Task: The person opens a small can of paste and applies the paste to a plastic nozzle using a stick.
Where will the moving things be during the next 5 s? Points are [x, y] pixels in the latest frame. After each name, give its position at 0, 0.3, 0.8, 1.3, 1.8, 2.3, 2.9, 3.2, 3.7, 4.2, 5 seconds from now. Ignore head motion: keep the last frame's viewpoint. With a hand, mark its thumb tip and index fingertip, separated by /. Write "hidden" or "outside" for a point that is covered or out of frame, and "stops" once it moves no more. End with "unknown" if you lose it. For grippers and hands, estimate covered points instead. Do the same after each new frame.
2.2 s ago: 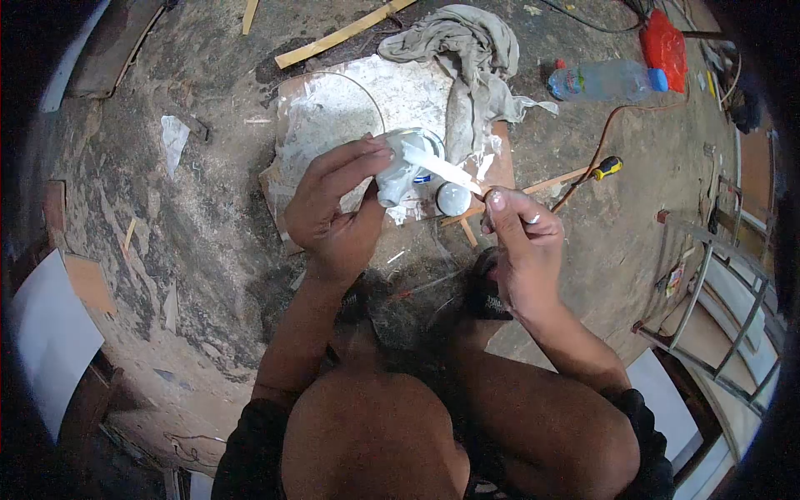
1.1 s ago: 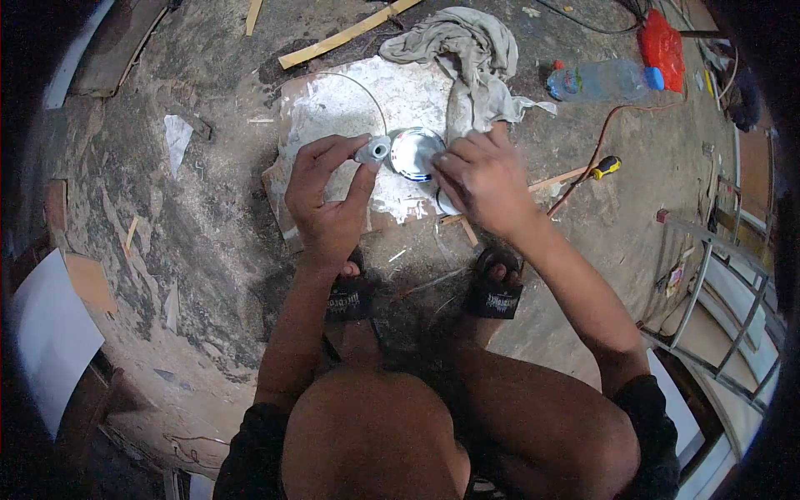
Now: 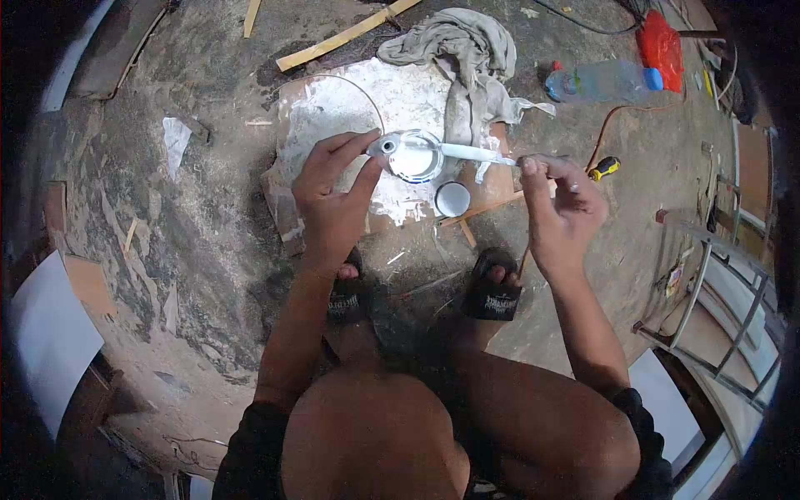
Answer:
small white plastic nozzle bottle: [382, 147] [390, 150] [392, 150] [394, 148] [404, 154] [412, 158] [413, 157] [414, 157] [417, 159] stops
flat stick coated in white paste: [485, 156] [491, 157] [501, 162] [506, 164] [503, 170] [499, 173] [502, 173] [502, 174] [502, 178] [500, 183] [492, 183]
left hand: [379, 160]/[373, 134] [387, 162]/[382, 138] [387, 165]/[381, 137] [387, 167]/[382, 139] [395, 168]/[394, 143] [406, 173]/[399, 149] unknown
right hand: [525, 164]/[527, 163] [540, 169]/[541, 170] [553, 176]/[556, 176] [562, 180]/[566, 181] [562, 189]/[566, 185] [558, 191]/[563, 188] [560, 190]/[563, 185] [560, 193]/[563, 188] [559, 199]/[566, 192] [565, 212]/[567, 206] [542, 205]/[554, 202]

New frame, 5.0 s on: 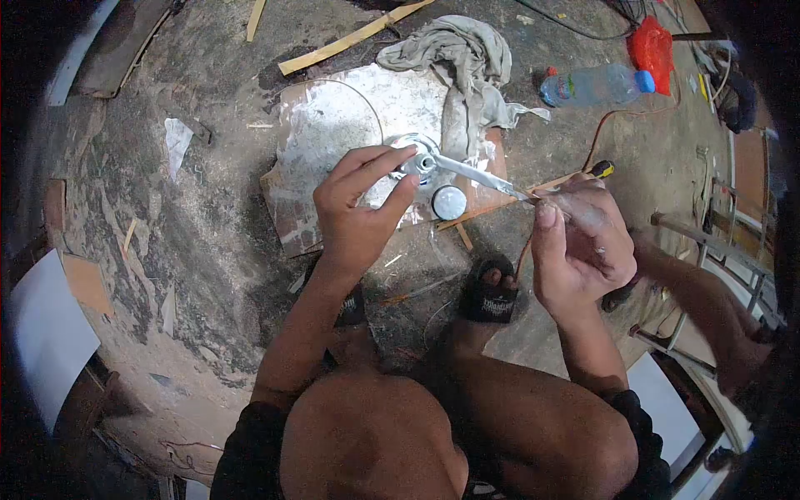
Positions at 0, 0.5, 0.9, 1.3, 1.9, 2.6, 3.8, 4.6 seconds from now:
small white plastic nozzle bottle: [419, 164] [426, 168] [395, 161] [383, 158] [383, 155] [388, 153] [397, 153] [417, 162]
flat stick coated in white paste: [488, 180] [478, 177] [461, 150] [430, 167] [436, 158] [490, 162] [527, 169] [518, 176]
left hand: [410, 181]/[407, 149] [417, 189]/[414, 155] [388, 177]/[385, 146] [376, 170]/[371, 143] [377, 167]/[373, 139] [384, 168]/[378, 138] [391, 168]/[386, 140] [408, 179]/[400, 153]
right hand: [536, 201]/[547, 197] [529, 203]/[541, 196] [495, 164]/[499, 159] [434, 170]/[435, 168] [472, 161]/[473, 156] [542, 170]/[544, 172] [586, 191]/[590, 188] [583, 197]/[587, 194]

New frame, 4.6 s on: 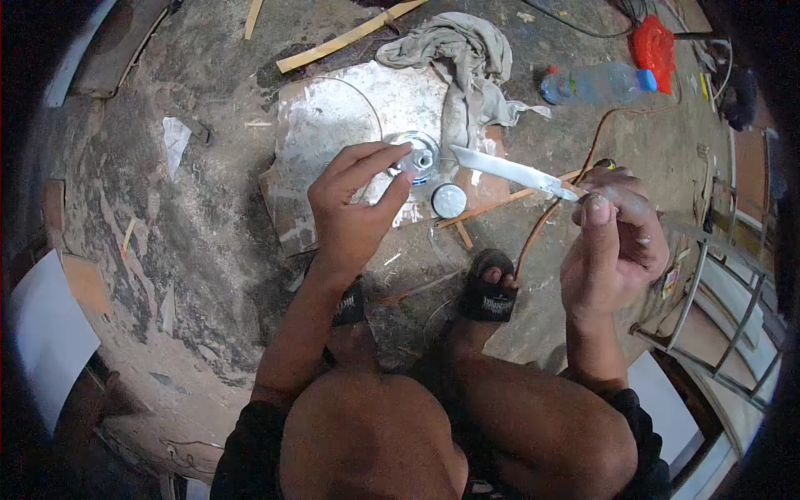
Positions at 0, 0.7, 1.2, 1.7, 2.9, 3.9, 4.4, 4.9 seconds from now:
small white plastic nozzle bottle: [416, 160] [416, 158] [418, 158] [419, 159] [414, 159] [388, 159] [381, 152] [380, 150]
flat stick coated in white paste: [519, 175] [518, 178] [515, 178] [515, 180] [473, 168] [451, 163] [465, 162] [465, 159]
left hand: [408, 178]/[399, 151] [408, 177]/[399, 149] [410, 177]/[401, 149] [407, 177]/[402, 150] [409, 177]/[403, 146] [381, 175]/[386, 145] [378, 161]/[385, 139] [377, 159]/[383, 135]
right hand: [585, 197]/[589, 194] [583, 203]/[585, 201] [580, 207]/[584, 201] [586, 215]/[585, 203] [525, 187]/[531, 182] [492, 177]/[498, 173] [508, 167]/[510, 170] [509, 168]/[515, 171]

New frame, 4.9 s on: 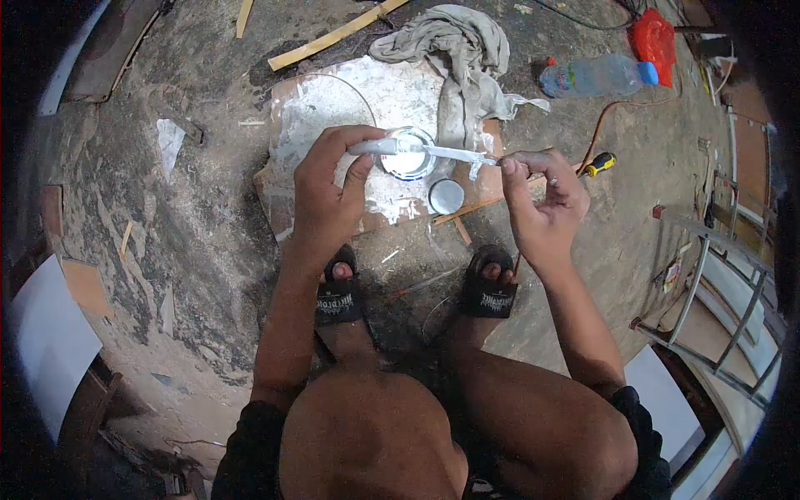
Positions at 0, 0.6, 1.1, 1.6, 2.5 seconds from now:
flat stick coated in white paste: [460, 155] [447, 157] [446, 162] [435, 170] [444, 160]
left hand: [370, 157]/[376, 132] [384, 159]/[377, 126] [388, 153]/[374, 122] [390, 150]/[373, 124] [377, 147]/[365, 125]
right hand: [507, 165]/[513, 167] [490, 167]/[495, 167] [482, 164]/[480, 177] [469, 172]/[465, 188] [481, 170]/[473, 184]

